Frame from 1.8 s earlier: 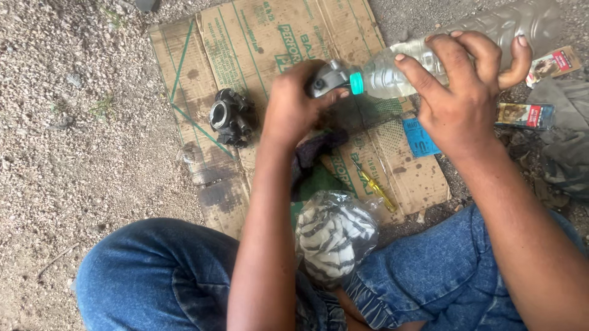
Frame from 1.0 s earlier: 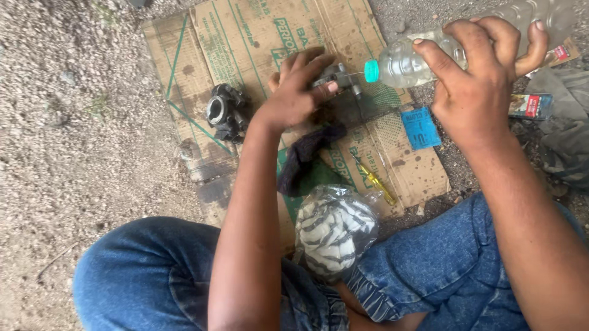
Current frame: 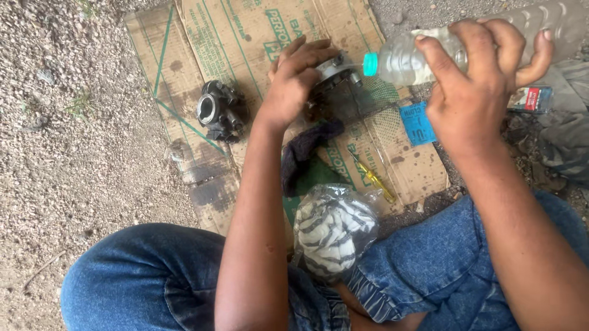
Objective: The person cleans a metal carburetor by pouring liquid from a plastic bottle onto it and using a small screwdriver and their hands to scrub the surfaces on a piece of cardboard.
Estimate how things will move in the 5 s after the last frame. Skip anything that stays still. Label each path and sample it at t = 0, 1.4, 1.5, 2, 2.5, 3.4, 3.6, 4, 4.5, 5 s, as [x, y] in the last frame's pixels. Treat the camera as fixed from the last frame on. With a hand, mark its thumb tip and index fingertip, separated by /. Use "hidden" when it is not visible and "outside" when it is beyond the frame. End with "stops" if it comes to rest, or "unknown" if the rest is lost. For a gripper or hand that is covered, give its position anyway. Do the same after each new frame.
clear plastic bottle with green cap: [479, 46] [476, 48] [472, 53] [463, 56] [485, 50] [465, 61] [468, 60] [468, 61] [472, 62] [485, 65]
round silver metal carburetor housing: [329, 81] [328, 86] [329, 85] [332, 84] [353, 83] [354, 75] [352, 77] [352, 76] [354, 85] [362, 89]
left hand: [317, 73]/[335, 51] [335, 81]/[332, 64] [334, 79]/[335, 59] [326, 75]/[338, 60] [369, 88]/[363, 69] [353, 80]/[354, 61] [352, 81]/[352, 63] [347, 81]/[351, 63] [364, 91]/[358, 73] [371, 92]/[371, 71]
right hand: [456, 79]/[426, 67] [453, 78]/[425, 66] [452, 80]/[422, 68] [441, 81]/[413, 71] [467, 82]/[441, 60] [442, 81]/[425, 60] [442, 81]/[428, 58] [448, 80]/[428, 59] [453, 80]/[433, 57] [457, 86]/[449, 60]

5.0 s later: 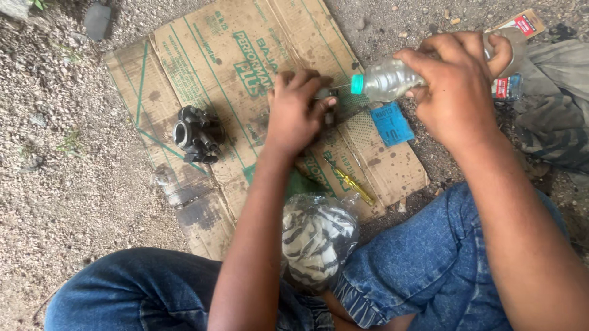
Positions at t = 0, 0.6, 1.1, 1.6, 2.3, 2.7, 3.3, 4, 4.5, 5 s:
clear plastic bottle with green cap: [437, 67] [440, 72] [411, 83] [352, 71] [462, 27] [429, 42] [433, 36] [426, 41] [420, 33] [418, 35]
round silver metal carburetor housing: [319, 103] [322, 99] [309, 107] [310, 103] stops
left hand: [332, 104]/[329, 83] [324, 95]/[320, 61] [415, 133]/[375, 85] [381, 98]/[363, 70] [310, 84]/[300, 76] [322, 80]/[296, 81] [321, 85]/[299, 81] [302, 87]/[300, 72] [301, 102]/[306, 72] [298, 102]/[306, 71]
right hand: [414, 90]/[400, 67] [440, 92]/[440, 47] [424, 91]/[438, 51] [450, 129]/[353, 86] [483, 22]/[468, 10] [419, 43]/[445, 29] [429, 35]/[451, 26] [422, 43]/[448, 28] [408, 36]/[444, 15] [409, 35]/[442, 14]

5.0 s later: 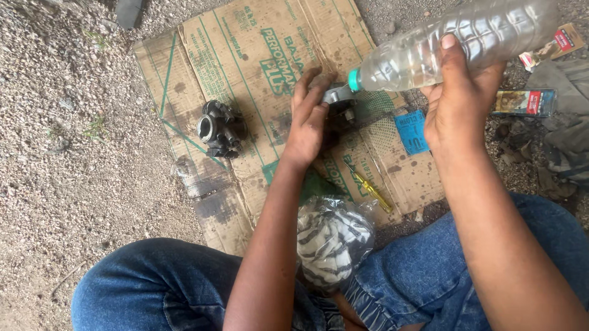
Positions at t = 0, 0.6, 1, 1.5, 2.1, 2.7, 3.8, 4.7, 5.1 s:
clear plastic bottle with green cap: [456, 46] [452, 46] [449, 44] [478, 40] [469, 42] [465, 48] [489, 47] [474, 47] [464, 48]
round silver metal carburetor housing: [336, 104] [335, 104] [334, 104] [338, 107] [335, 109] [338, 108] [330, 114] [322, 110] [318, 109]
left hand: [323, 107]/[333, 76] [316, 102]/[328, 69] [315, 109]/[324, 60] [339, 108]/[325, 64] [342, 115]/[334, 81] [335, 92]/[329, 73] [340, 107]/[338, 99] [313, 92]/[310, 89] [305, 88]/[301, 84]
right hand: [447, 45]/[484, 25] [438, 47]/[479, 21] [441, 44]/[469, 25] [475, 39]/[497, 23] [458, 40]/[490, 14] [454, 48]/[493, 19] [476, 44]/[519, 26] [469, 44]/[498, 24] [438, 54]/[499, 19]

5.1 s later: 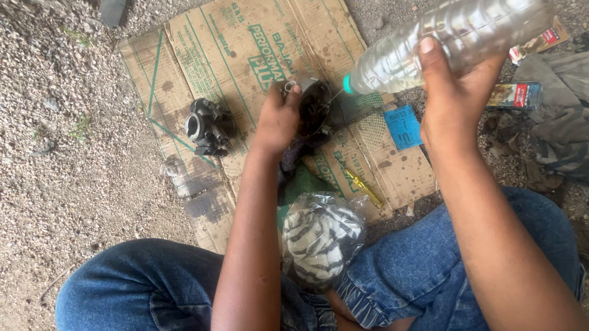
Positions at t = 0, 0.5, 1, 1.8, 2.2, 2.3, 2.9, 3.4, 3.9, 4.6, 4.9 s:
clear plastic bottle with green cap: [453, 44] [447, 43] [470, 37] [455, 42] [453, 41] [468, 34] [464, 37] [460, 37] [459, 39] [454, 41] [449, 42]
round silver metal carburetor housing: [310, 107] [307, 108] [316, 100] [334, 108] stops
left hand: [296, 86]/[292, 82] [286, 85]/[283, 83] [280, 89]/[298, 86] [297, 92]/[314, 94] [297, 91]/[313, 93] [294, 90]/[312, 91] [298, 85]/[303, 85] [299, 84]/[306, 86] [299, 84]/[306, 86] [300, 84]/[312, 87] [305, 85]/[313, 87]
right hand: [427, 50]/[488, 15] [425, 49]/[481, 19] [448, 39]/[499, 18] [429, 50]/[487, 15] [417, 60]/[492, 18] [430, 71]/[511, 19] [430, 72]/[506, 23] [429, 75]/[503, 22] [431, 74]/[501, 21] [429, 65]/[488, 20] [426, 71]/[482, 19]

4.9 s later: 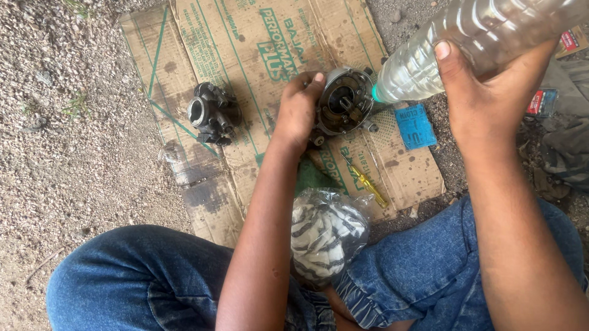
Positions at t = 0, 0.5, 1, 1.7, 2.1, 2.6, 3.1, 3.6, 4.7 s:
clear plastic bottle with green cap: [479, 40] [475, 41] [474, 42] [475, 39] [475, 39] [478, 39] [490, 31] [506, 43] [526, 42]
round silver metal carburetor housing: [344, 99] [344, 100] [344, 101] [344, 101] [344, 100] [343, 96] [344, 85] [344, 86] [350, 65]
left hand: [319, 74]/[326, 78] [322, 74]/[328, 76] [323, 75]/[329, 78] [322, 72]/[327, 76] [322, 73]/[326, 76] [319, 72]/[324, 69] [305, 66]/[314, 64] [311, 66]/[316, 66] [345, 61]/[339, 43]
right hand: [450, 68]/[516, 18] [447, 69]/[514, 20] [448, 72]/[511, 20] [450, 71]/[517, 20] [449, 72]/[515, 21] [442, 60]/[510, 18] [480, 42]/[555, 5] [537, 27]/[517, 22] [565, 30]/[530, 24]

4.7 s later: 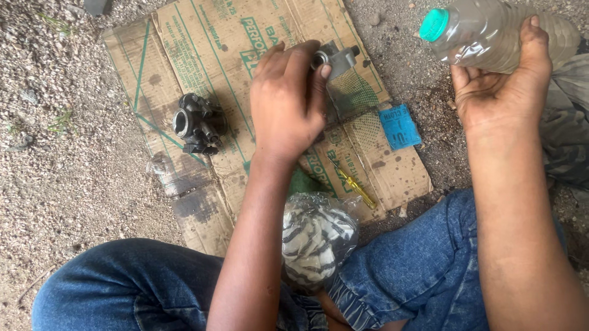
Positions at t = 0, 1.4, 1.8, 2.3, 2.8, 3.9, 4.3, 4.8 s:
clear plastic bottle with green cap: [502, 37] [489, 38] [482, 47] [493, 31] [491, 28] [476, 37] [472, 51] [449, 41]
round silver metal carburetor housing: [327, 69] [308, 79] [298, 82] [329, 91] [340, 90] [327, 119] [318, 100] [320, 106]
left hand: [321, 66]/[315, 47] [305, 101]/[296, 62] [294, 101]/[284, 65] [314, 109]/[318, 70] [324, 113]/[333, 73] [345, 148]/[316, 109] [326, 116]/[305, 87] [312, 109]/[311, 95]
right hand: [537, 23]/[506, 19] [522, 22]/[495, 21] [518, 27]/[499, 22] [491, 28]/[512, 13] [470, 36]/[550, 10] [465, 30]/[505, 9] [464, 50]/[519, 26] [440, 51]/[483, 30]

